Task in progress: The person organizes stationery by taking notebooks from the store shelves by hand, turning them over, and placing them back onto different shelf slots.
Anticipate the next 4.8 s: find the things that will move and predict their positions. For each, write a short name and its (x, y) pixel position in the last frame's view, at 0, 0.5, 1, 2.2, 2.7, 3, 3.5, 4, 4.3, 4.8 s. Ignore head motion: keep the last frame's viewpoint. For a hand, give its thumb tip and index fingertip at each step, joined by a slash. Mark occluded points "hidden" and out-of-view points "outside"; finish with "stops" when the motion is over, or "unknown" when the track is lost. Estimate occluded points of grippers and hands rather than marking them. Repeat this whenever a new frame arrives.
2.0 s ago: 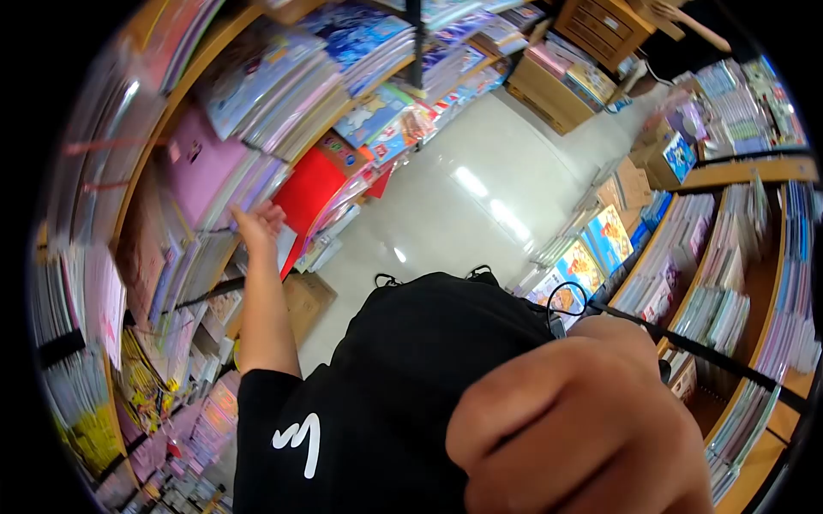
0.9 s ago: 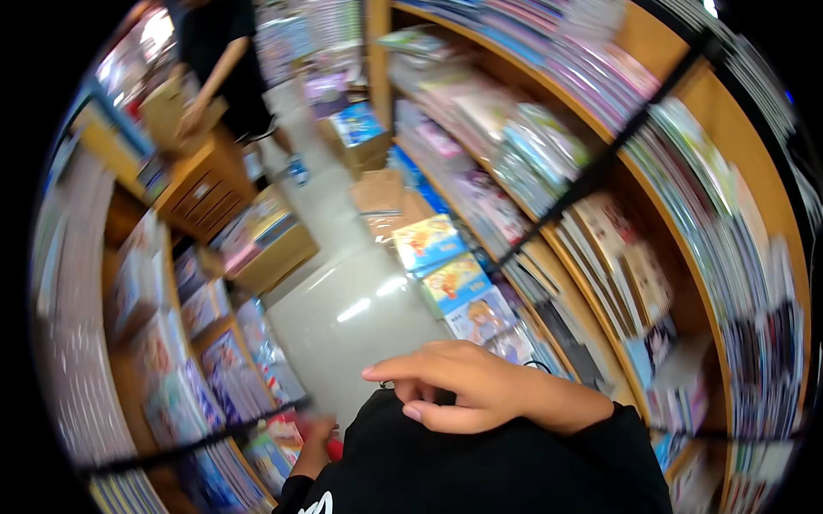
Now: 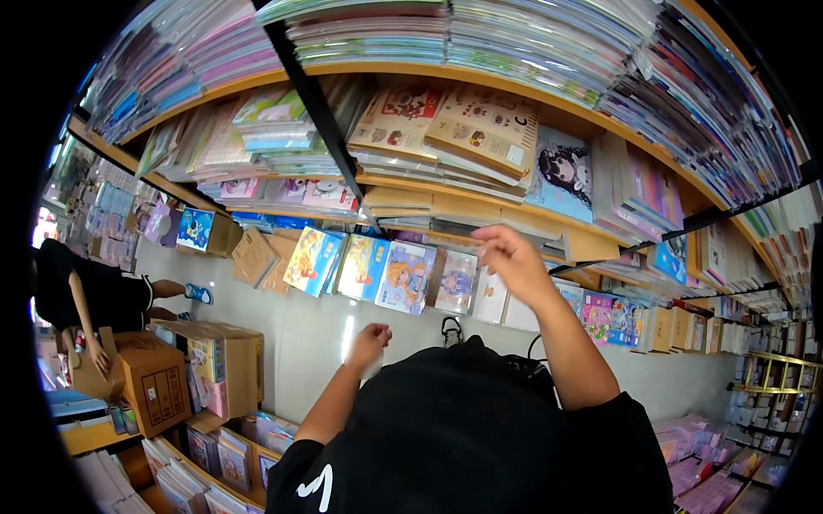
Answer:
cream CAT cartoon notebook bundle: (484, 132) (486, 132) (500, 135) (513, 155) (512, 165) (505, 191) (496, 201) (400, 246) (324, 347) outside
left hand: (388, 332)/(385, 329) (458, 146)/(434, 121) (480, 156)/(455, 129) (485, 192)/(458, 171) (496, 167)/(471, 178) (486, 198)/(472, 202) (478, 215)/(462, 223) (389, 277)/(383, 278) (328, 382)/(333, 374) outside
right hand: (483, 254)/(476, 238) (526, 154)/(535, 168) (540, 148)/(535, 159) (555, 192)/(542, 194) (543, 174)/(539, 179) (534, 205)/(530, 207) (526, 212)/(526, 217) (438, 240)/(435, 236) (353, 331)/(355, 316) (323, 512)/(320, 492)

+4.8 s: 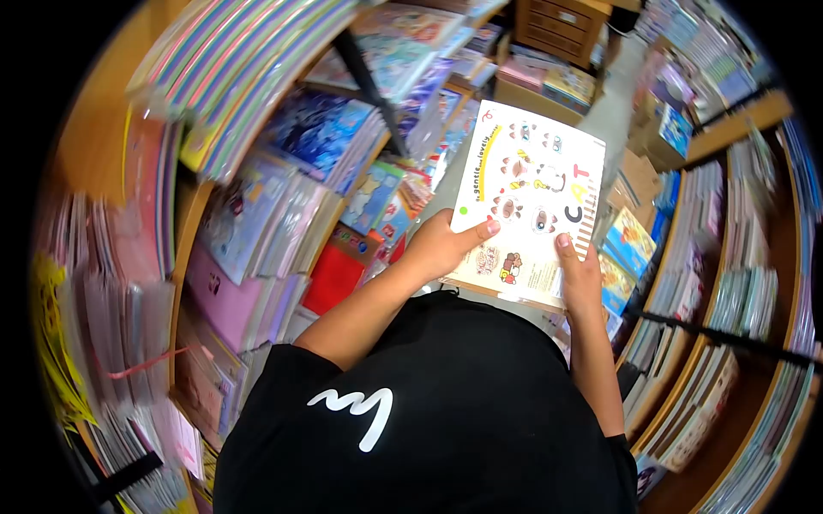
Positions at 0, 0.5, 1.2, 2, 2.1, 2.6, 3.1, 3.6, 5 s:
cream CAT cartoon notebook bundle: (527, 203) (361, 177) (366, 157) (365, 151) (361, 150) (349, 145) (339, 143) (331, 140) (323, 144)
left hand: (492, 225)/(484, 222) (353, 209)/(362, 203) (364, 193)/(366, 197) (364, 183)/(365, 192) (359, 177)/(361, 185) (341, 167)/(344, 177) (330, 163)/(335, 172) (335, 179)/(358, 189) (264, 343)/(269, 336)
right hand: (562, 234)/(562, 231) (414, 175)/(426, 175) (401, 146)/(405, 144) (389, 134)/(391, 138) (383, 131)/(388, 135) (383, 122)/(391, 139) (381, 120)/(394, 133) (370, 118)/(380, 131) (321, 281)/(326, 285)

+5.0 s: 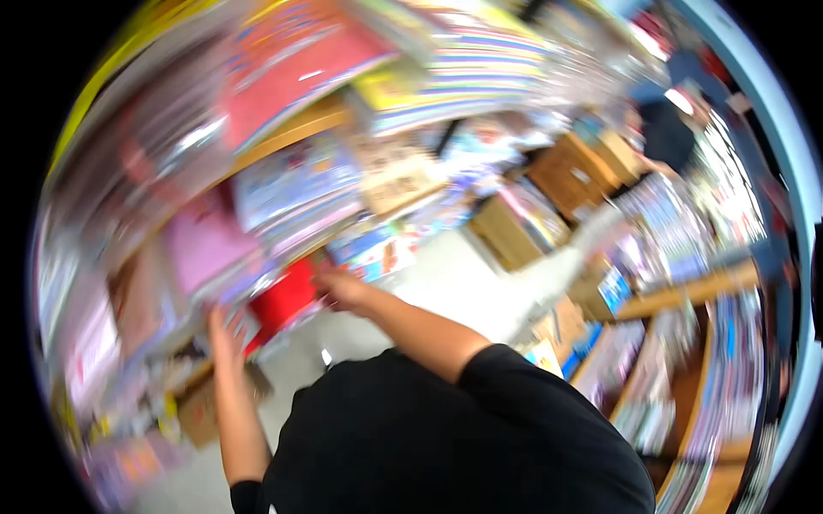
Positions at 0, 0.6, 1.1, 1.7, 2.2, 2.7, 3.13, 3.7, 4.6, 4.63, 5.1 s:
stack of notebooks with pink cat cover: (210, 244) (210, 244) (208, 238) (208, 239) (214, 251) (221, 268) (225, 263) (230, 282) (233, 288) stops
left hand: (214, 303)/(213, 300) (219, 302)/(220, 297) (225, 303)/(215, 295) (224, 304)/(216, 294) (236, 321)/(224, 311) (240, 352)/(235, 341) (201, 329)/(215, 318) (200, 318)/(220, 306) (212, 316)/(225, 310) (211, 316)/(226, 309) (202, 309)/(229, 304)
right hand: (314, 278)/(313, 285) (296, 292)/(294, 280) (271, 295)/(279, 256) (262, 291)/(274, 249) (281, 304)/(289, 260) (300, 306)/(298, 288) (279, 249)/(273, 261) (285, 258)/(274, 270) (266, 275)/(264, 279) (266, 274)/(264, 279) (270, 265)/(268, 272)

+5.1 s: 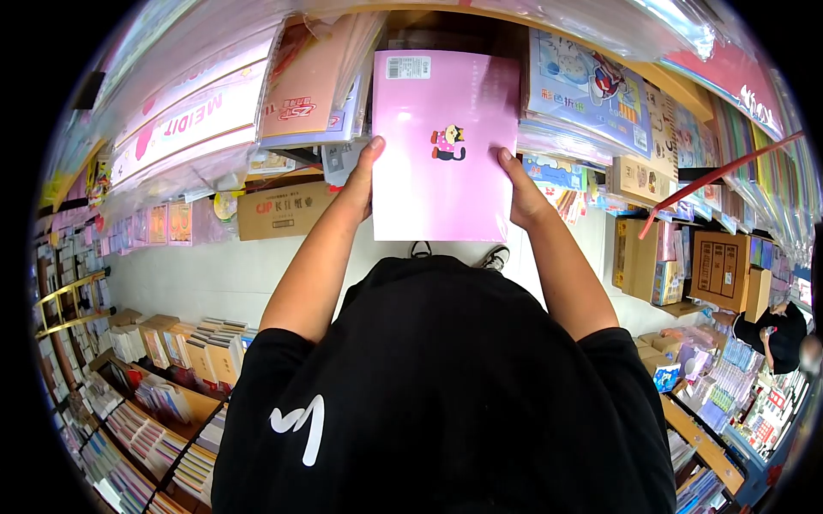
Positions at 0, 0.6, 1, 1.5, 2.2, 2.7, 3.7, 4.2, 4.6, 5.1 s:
stack of notebooks with pink cat cover: (445, 145) (444, 146) (444, 147) (443, 149) (444, 162) (443, 171) (445, 169) (444, 173) (444, 174) (446, 180)
left hand: (383, 136)/(407, 145) (380, 137)/(405, 142) (377, 147)/(402, 143) (377, 145)/(404, 142) (377, 155)/(402, 156) (376, 159)/(405, 164) (371, 164)/(403, 162) (367, 169)/(402, 166) (364, 166)/(400, 170) (372, 169)/(399, 173)
right hand: (502, 151)/(477, 148) (498, 159)/(479, 148) (511, 165)/(485, 141) (515, 162)/(489, 135) (518, 170)/(479, 151) (516, 178)/(481, 164) (522, 174)/(481, 161) (528, 176)/(475, 157) (529, 176)/(479, 161) (527, 167)/(477, 171)

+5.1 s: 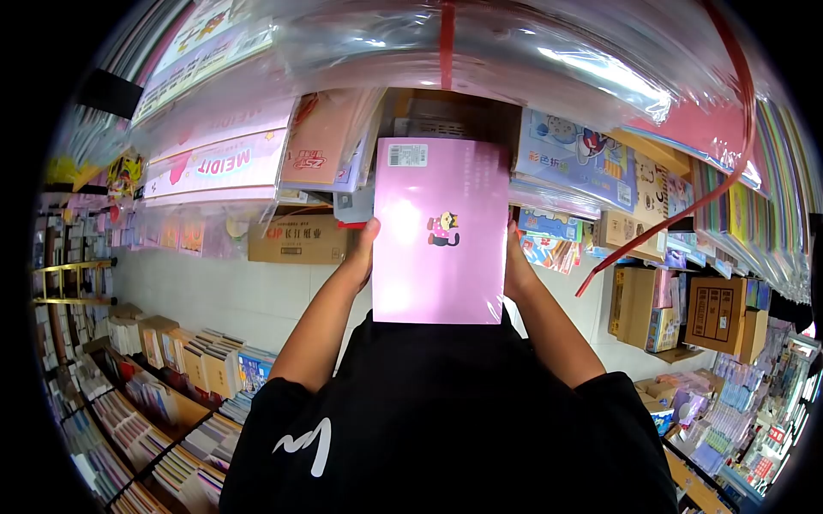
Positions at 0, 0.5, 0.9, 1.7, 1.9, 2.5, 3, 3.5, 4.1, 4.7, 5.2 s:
stack of notebooks with pink cat cover: (441, 230) (443, 225) (442, 222) (443, 227) (440, 239) (471, 323) (557, 462) outside outside outside outside
left hand: (374, 215)/(400, 219) (377, 214)/(403, 213) (378, 210)/(404, 205) (383, 219)/(403, 211) (382, 229)/(397, 222) (425, 299)/(432, 285) (568, 444)/(556, 421) outside outside outside outside
right hand: (514, 222)/(471, 222) (511, 211)/(471, 214) (517, 214)/(474, 209) (509, 230)/(482, 209) (510, 240)/(482, 221) (541, 357)/(506, 312) (569, 500)/(560, 463) outside outside outside outside

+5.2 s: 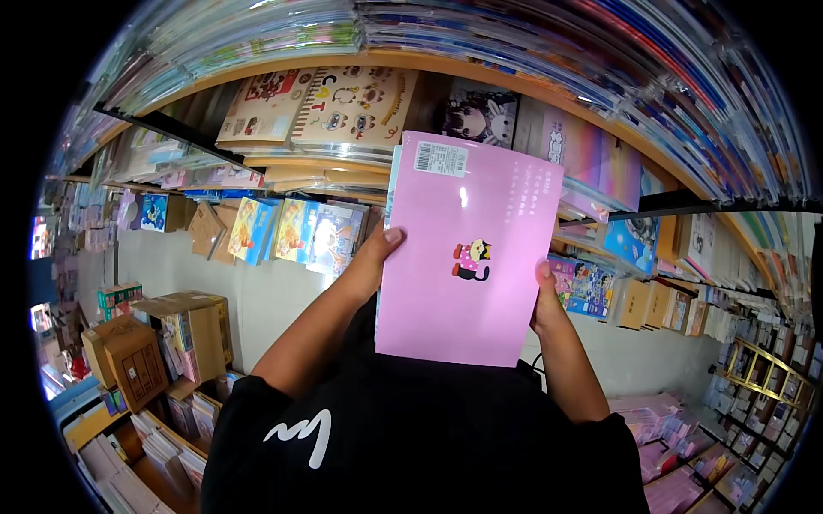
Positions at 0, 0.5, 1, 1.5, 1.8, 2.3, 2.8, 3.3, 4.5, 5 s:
stack of notebooks with pink cat cover: (468, 252) (452, 238) (443, 229) (435, 228) (449, 216) (459, 185) (465, 167) (466, 165) (471, 134) (474, 123)
left hand: (398, 224)/(413, 217) (391, 204)/(412, 209) (382, 196)/(409, 205) (372, 198)/(401, 207) (384, 183)/(414, 197) (403, 140)/(427, 159) (412, 116)/(438, 137) (409, 124)/(432, 140) (420, 165)/(430, 176) (428, 140)/(436, 168)
right hand: (542, 260)/(504, 252) (528, 252)/(491, 244) (510, 243)/(487, 232) (514, 236)/(495, 223) (526, 215)/(490, 213) (503, 206)/(477, 207) (500, 197)/(473, 199) (498, 245)/(456, 254) (491, 188)/(472, 195) (491, 164)/(475, 184)

